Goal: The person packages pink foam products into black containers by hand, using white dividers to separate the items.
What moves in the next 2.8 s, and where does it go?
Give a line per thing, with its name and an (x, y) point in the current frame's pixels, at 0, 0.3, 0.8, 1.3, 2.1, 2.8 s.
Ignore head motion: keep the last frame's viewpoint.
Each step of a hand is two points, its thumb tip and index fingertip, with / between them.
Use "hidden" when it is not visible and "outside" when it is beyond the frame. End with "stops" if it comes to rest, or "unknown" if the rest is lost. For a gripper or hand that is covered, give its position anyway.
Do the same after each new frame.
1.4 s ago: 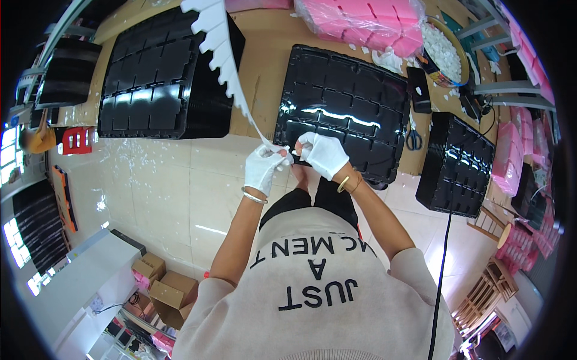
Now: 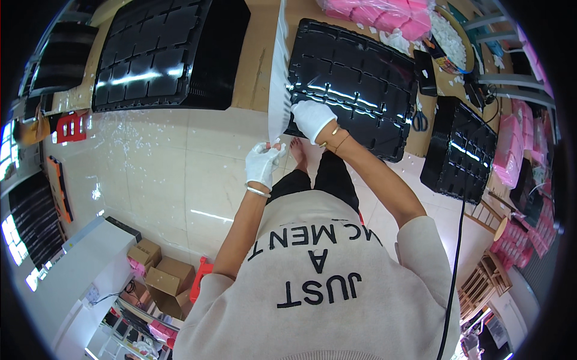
long white notched foam divider strip: (279, 74) (277, 54) (260, 45) (205, 33) (163, 82) (241, 23)
left hand: (279, 145)/(274, 147) (282, 139)/(275, 140) (309, 144)/(307, 140) (309, 139)/(307, 142) (313, 153)/(308, 153) (340, 152)/(336, 149)
right hand: (298, 116)/(301, 113) (300, 128)/(299, 126) (323, 143)/(323, 141) (364, 142)/(361, 141) (388, 143)/(389, 142) (369, 161)/(367, 159)

